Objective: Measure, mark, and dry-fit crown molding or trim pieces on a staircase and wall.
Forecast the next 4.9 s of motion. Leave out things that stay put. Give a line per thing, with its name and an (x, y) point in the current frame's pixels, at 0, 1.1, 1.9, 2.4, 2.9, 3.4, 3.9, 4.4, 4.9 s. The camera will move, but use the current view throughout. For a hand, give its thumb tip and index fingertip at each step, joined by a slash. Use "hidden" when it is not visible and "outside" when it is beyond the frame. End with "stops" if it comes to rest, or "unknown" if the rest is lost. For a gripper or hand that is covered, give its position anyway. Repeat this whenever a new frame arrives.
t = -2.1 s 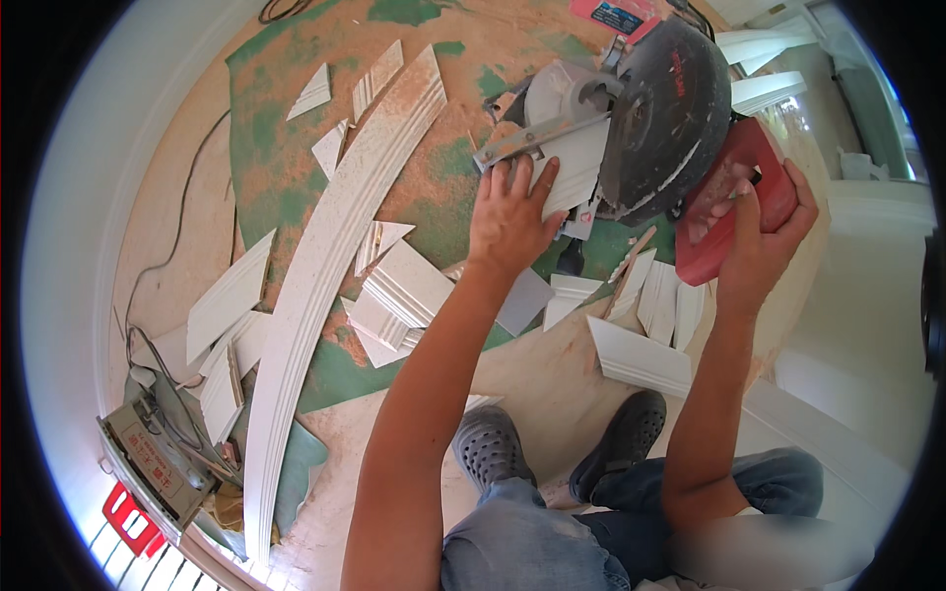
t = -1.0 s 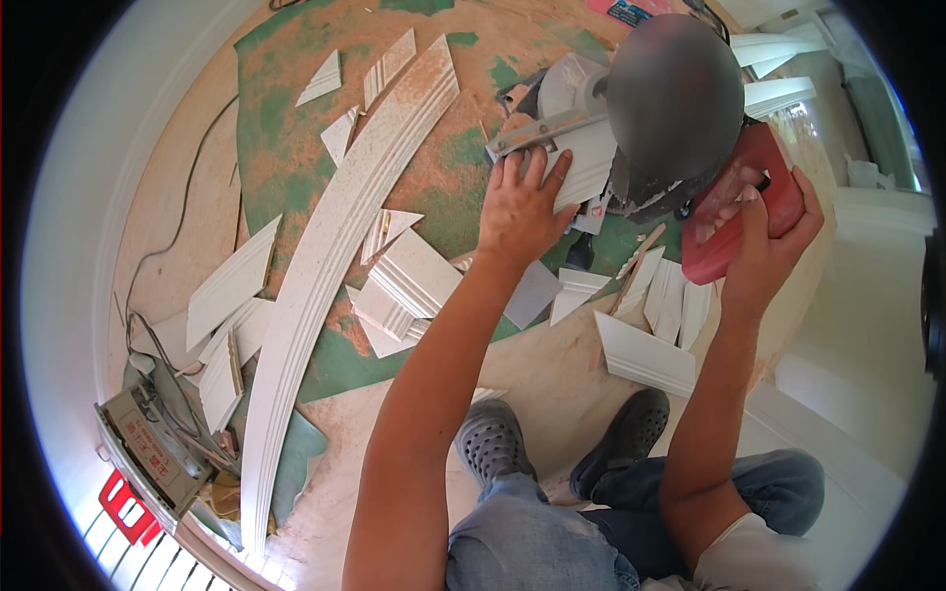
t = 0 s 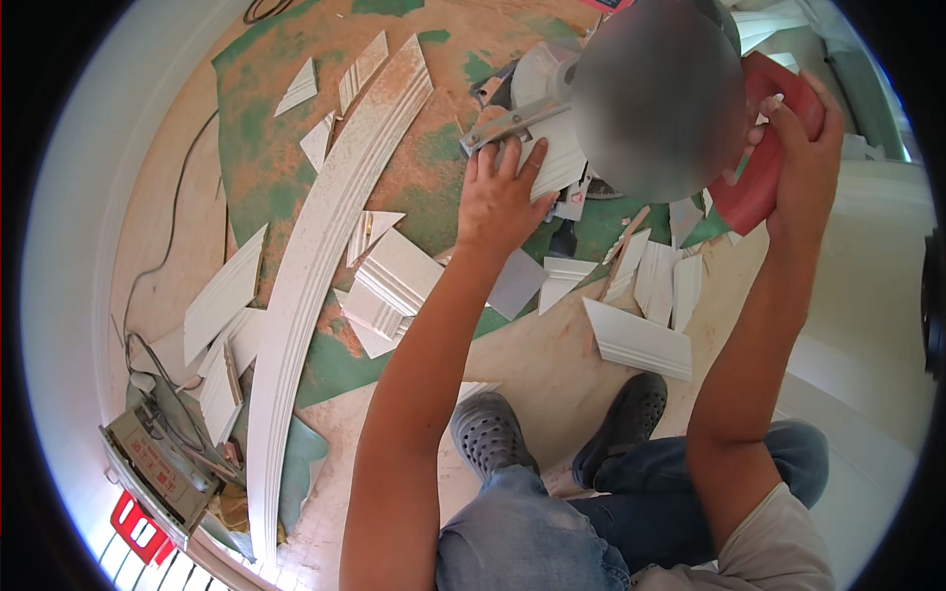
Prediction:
miter saw head with red handle: (695, 103) (676, 124) (659, 128) (667, 108) (673, 112) (668, 124) (650, 131) (643, 123) (720, 20)
right hand: (771, 102)/(793, 79) (752, 138)/(781, 117) (724, 176)/(759, 156) (772, 109)/(794, 89) (765, 119)/(790, 99) (745, 153)/(775, 133) (718, 179)/(753, 161) (731, 169)/(765, 150) outside

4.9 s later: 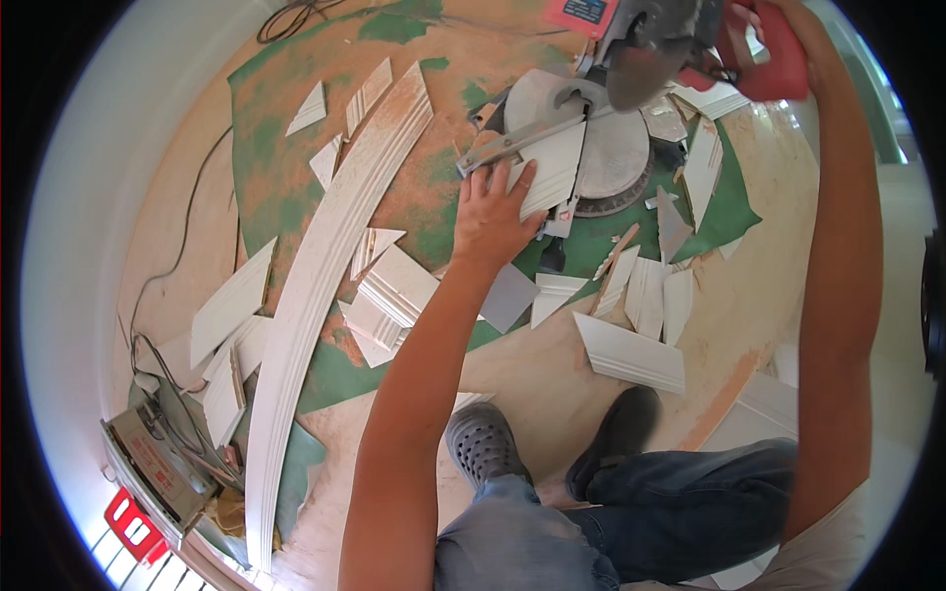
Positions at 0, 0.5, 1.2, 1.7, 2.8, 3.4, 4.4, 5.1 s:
miter saw head with red handle: (692, 38) (640, 51) (655, 63) stops
short mitered white trim piece: (548, 167) (463, 258) (519, 363) (535, 400) (545, 415) (542, 420) stops
longer mitered white trim piece: (630, 353) (630, 353) (620, 350) (635, 389) (641, 399) (636, 402) stops
left hand: (539, 213)/(532, 163) (480, 307)/(450, 244) (516, 400)/(497, 352) (533, 404)/(522, 369) (564, 383)/(544, 312) (560, 381)/(541, 315) (573, 359)/(544, 311) (571, 362)/(545, 317)
right hand: outside outside (621, 365)/(623, 330) (624, 368)/(610, 328) (629, 379)/(612, 337) stops

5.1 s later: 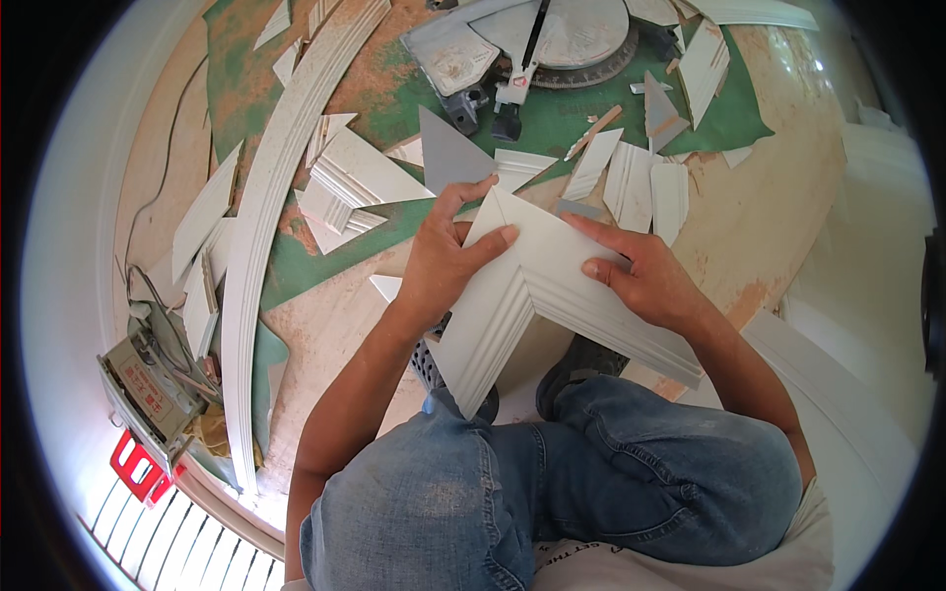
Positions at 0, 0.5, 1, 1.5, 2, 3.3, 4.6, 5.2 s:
left hand: (514, 232)/(490, 184) (507, 223)/(492, 192) (521, 232)/(496, 222) (517, 232)/(492, 227) (523, 226)/(497, 220) (526, 208)/(519, 199) (507, 208)/(513, 197) (523, 230)/(512, 196)

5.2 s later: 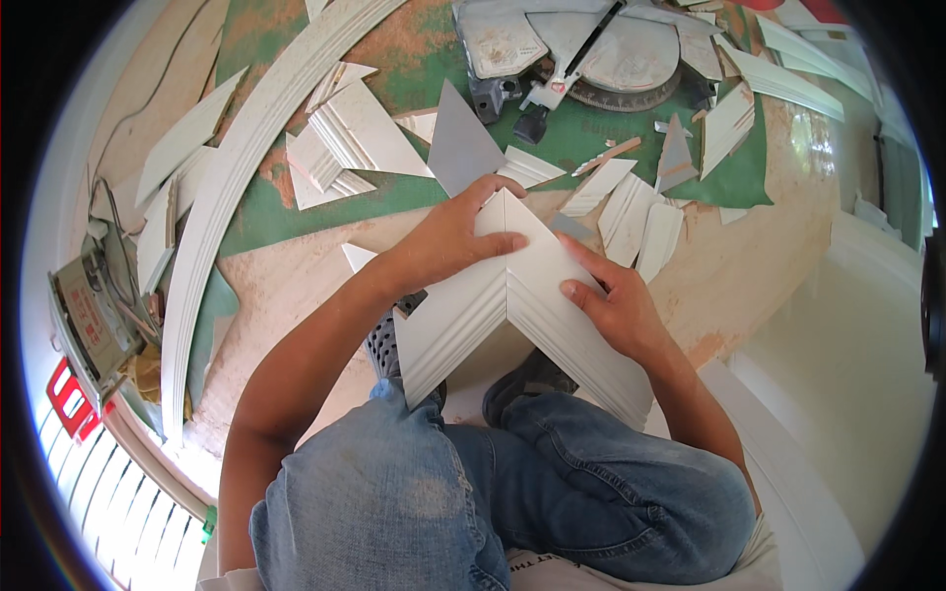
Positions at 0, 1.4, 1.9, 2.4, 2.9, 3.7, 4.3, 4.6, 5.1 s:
left hand: (524, 236)/(518, 198) (519, 197)/(519, 189) (513, 191)/(517, 199) (518, 198)/(520, 203) (524, 206)/(524, 204) (530, 244)/(519, 206) (521, 201)/(522, 207) (533, 228)/(520, 206) (534, 239)/(523, 215)

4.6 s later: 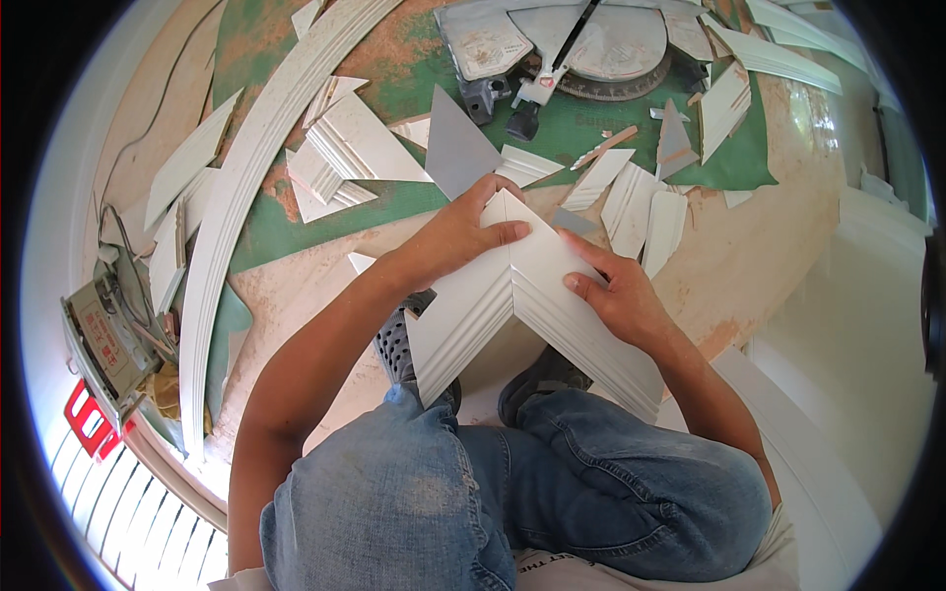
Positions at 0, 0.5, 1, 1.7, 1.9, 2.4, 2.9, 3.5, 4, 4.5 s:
short mitered white trim piece: (461, 304) (465, 307) (463, 310) (461, 303) (456, 304) (458, 302) (466, 307) (454, 175) (508, 65) (524, 47)
longer mitered white trim piece: (578, 307) (580, 312) (577, 316) (572, 314) (568, 314) (584, 263) (582, 262) (583, 250) stops
left hand: (533, 224)/(520, 203) (534, 235)/(523, 213) (525, 236)/(516, 211) (523, 225)/(514, 207) (509, 230)/(502, 203) (474, 276)/(483, 223) (478, 296)/(491, 239) (453, 162)/(463, 120) (514, 43)/(513, 20) (496, 97)/(512, 54)
right hand: (572, 281)/(563, 232) (574, 289)/(566, 241) (571, 288)/(563, 241) (563, 281)/(555, 235) (558, 279)/(547, 236) (580, 250)/(570, 211) (580, 250)/(569, 213) (585, 242)/(579, 209) (592, 238)/(590, 214) (590, 238)/(589, 214)

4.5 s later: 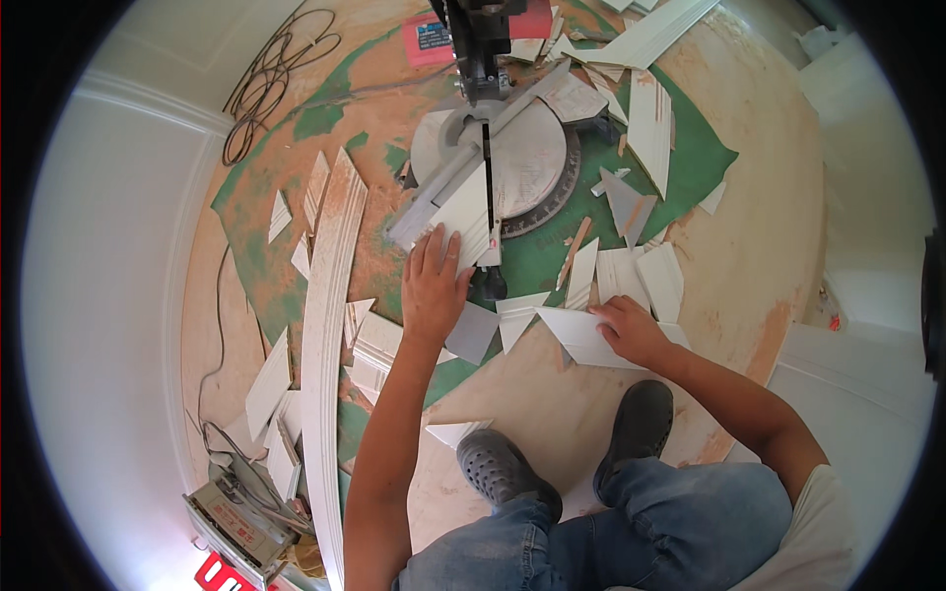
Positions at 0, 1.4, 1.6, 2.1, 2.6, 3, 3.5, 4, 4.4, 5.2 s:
short mitered white trim piece: (463, 219) (406, 384) (374, 484) outside hidden hidden hidden hidden hidden hidden
longer mitered white trim piece: (603, 338) (603, 344) (669, 314) hidden hidden hidden hidden hidden hidden hidden
left hand: (468, 269)/(458, 232) (425, 430)/(390, 388) (377, 495)/(365, 467) outside unknown
right hand: (605, 330)/(594, 310) (626, 359)/(626, 340) (678, 327)/(678, 308) unknown

